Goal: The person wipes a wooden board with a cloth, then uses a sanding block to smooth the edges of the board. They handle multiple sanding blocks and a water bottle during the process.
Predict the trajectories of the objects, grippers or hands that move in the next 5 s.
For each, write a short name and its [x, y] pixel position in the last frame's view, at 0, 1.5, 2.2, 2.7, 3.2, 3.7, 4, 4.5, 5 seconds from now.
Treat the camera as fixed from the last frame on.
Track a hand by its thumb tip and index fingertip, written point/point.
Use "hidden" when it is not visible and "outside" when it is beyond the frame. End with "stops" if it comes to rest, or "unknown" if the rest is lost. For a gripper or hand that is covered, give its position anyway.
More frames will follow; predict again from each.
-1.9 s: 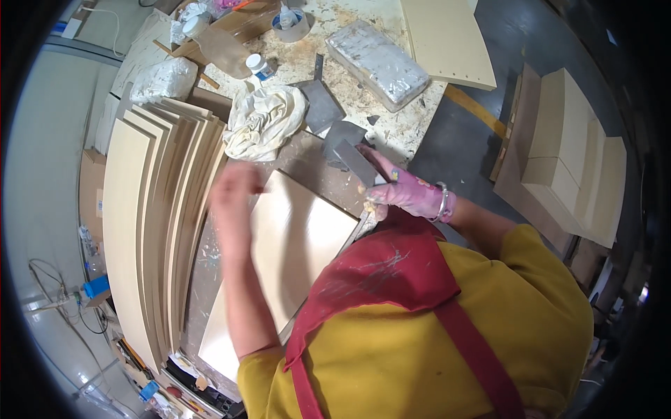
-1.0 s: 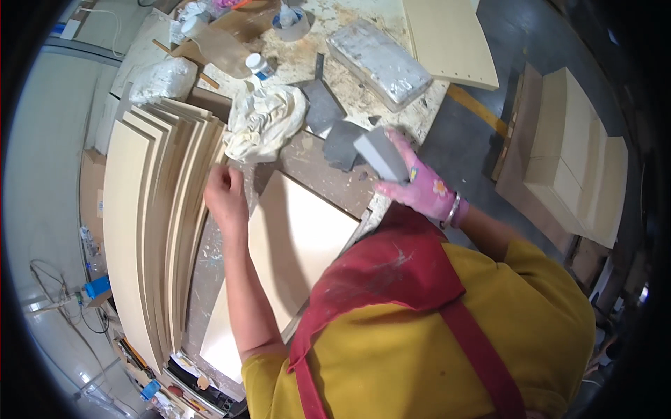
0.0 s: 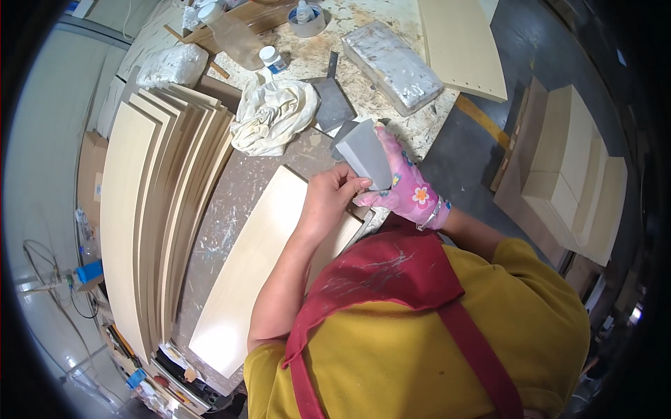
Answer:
grey sanding sponge block: [365, 155] [358, 145] [351, 151] [365, 144] [360, 149] [356, 139] [363, 136] [375, 115] [371, 132]
worn dark sandpaper sheet: hidden hidden [362, 152] [376, 155] [369, 170] [378, 173] [380, 180] [349, 169] [332, 147]
left hand: [364, 180]/[357, 187] [336, 155]/[344, 160] [334, 157]/[334, 162] [341, 178]/[338, 177] [355, 159]/[350, 156] [364, 188]/[364, 189] [382, 223]/[382, 223] [333, 151]/[337, 146] [363, 156]/[355, 163]
right hand: [360, 201]/[380, 129] [352, 185]/[370, 117] [359, 177]/[357, 131] [386, 137]/[354, 150] [377, 157]/[355, 156] [384, 142]/[356, 152] [398, 124]/[362, 127] [409, 106]/[362, 110] [394, 126]/[380, 116]

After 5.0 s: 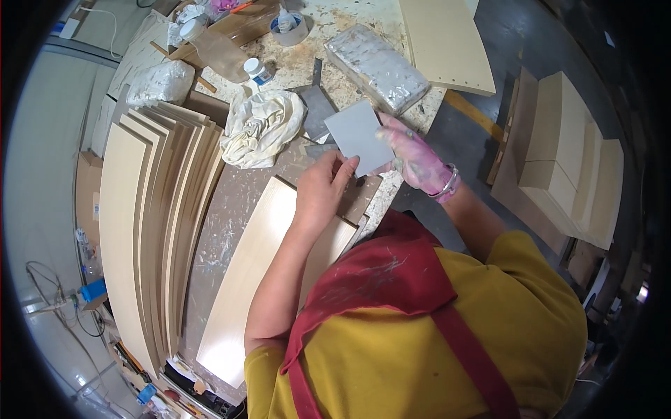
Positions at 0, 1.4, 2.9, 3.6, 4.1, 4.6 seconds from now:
grey sanding sponge block: [360, 137] [360, 135] [281, 110] stops
worn dark sandpaper sheet: [319, 152] [319, 152] [323, 158] [348, 168] [364, 175] [364, 175]
dark sandpaper scraps: hidden [344, 156] [344, 156] [378, 155] [433, 180] hidden
left hand: [353, 162]/[345, 169] [298, 174]/[296, 173] [327, 173]/[309, 158] [365, 149]/[360, 142] [409, 197]/[408, 172] [324, 195]/[321, 183]
right hand: [382, 130]/[367, 120] [370, 141]/[361, 130] [334, 109]/[333, 87] [376, 146]/[375, 139] [418, 178]/[411, 168] [403, 140]/[396, 143]

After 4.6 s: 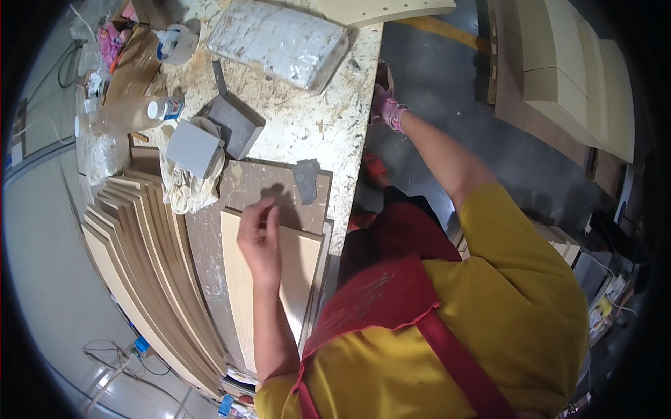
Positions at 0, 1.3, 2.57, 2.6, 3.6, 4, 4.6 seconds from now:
grey sanding sponge block: [193, 148] [193, 148] [257, 257] [256, 256] [280, 181] [278, 185] [274, 190]
worn dark sandpaper sheet: [306, 180] [370, 163] hidden hidden hidden hidden hidden
thin dark metal blade: [219, 78] [219, 78] hidden hidden [298, 160] [254, 188] hidden
left hand: [277, 210]/[270, 198] [371, 194]/[358, 167] [264, 274]/[255, 265] [262, 275]/[253, 264] [272, 199]/[252, 184] [297, 207]/[259, 192] [291, 210]/[255, 196]
right hand: [370, 91]/[365, 96] [396, 127]/[392, 122] [223, 48]/[228, 44] [223, 44]/[228, 40] [328, 154]/[322, 139] [291, 172]/[277, 152] [295, 185]/[268, 165]

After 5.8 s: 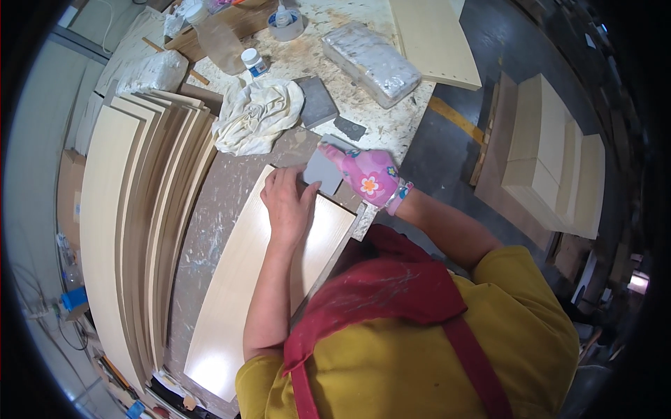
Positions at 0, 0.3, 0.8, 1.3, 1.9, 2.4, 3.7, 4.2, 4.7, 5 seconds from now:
grey sanding sponge block: [324, 167] [324, 168] [325, 169] [324, 168] [324, 166] [329, 170] [332, 162] [332, 161] [334, 155] [334, 154]
right hand: [345, 168]/[325, 143] [343, 169]/[324, 144] [345, 169]/[327, 145] [345, 169]/[326, 145] [337, 173]/[322, 149] [344, 153]/[329, 141] [337, 153]/[330, 146] [338, 151]/[328, 145] [346, 155]/[336, 148] [356, 163]/[350, 156]

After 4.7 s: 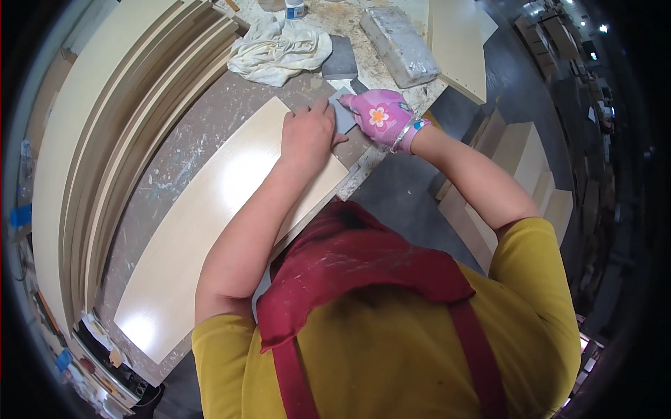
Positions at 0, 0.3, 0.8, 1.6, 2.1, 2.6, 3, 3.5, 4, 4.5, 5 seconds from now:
grey sanding sponge block: [342, 110] [343, 108] [343, 109] [345, 113] [346, 113] [342, 114] [344, 113] [334, 120] stops
thin dark metal blade: hidden hidden hidden [361, 128] [354, 123] [335, 102] [349, 116] [367, 98] [325, 104] [323, 106] hidden
left hand: [342, 139]/[326, 111] [341, 137]/[327, 115] [339, 137]/[328, 109] [337, 138]/[327, 108] [333, 140]/[328, 108] [334, 141]/[331, 110] [334, 139]/[329, 109] [335, 139]/[326, 109] [327, 146]/[316, 115] [325, 147]/[309, 107] [331, 145]/[318, 113]
right hand: [356, 111]/[346, 103] [364, 121]/[358, 114] [369, 131]/[358, 116] [377, 155]/[367, 130] [370, 147]/[362, 128] [353, 127]/[343, 106] [367, 144]/[358, 122] [385, 125]/[376, 101] [346, 137]/[339, 107] [343, 138]/[336, 110] [341, 137]/[339, 112]

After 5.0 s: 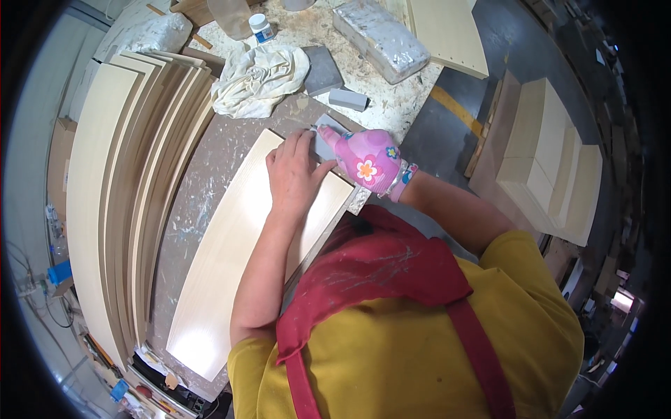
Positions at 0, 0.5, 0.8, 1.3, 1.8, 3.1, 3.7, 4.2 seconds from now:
grey sanding sponge block: [325, 141] [324, 138] [324, 138] [325, 139] [328, 138] [326, 143] [323, 146] [324, 157]
thin dark metal blade: hidden hidden hidden hidden [330, 139] [321, 133] [327, 138] [372, 142]
right hand: [339, 155]/[331, 130] [330, 157]/[325, 129] [331, 147]/[324, 127] [342, 151]/[326, 132] [349, 157]/[337, 141] [354, 163]/[336, 137] [355, 164]/[348, 150] [393, 163]/[384, 142]

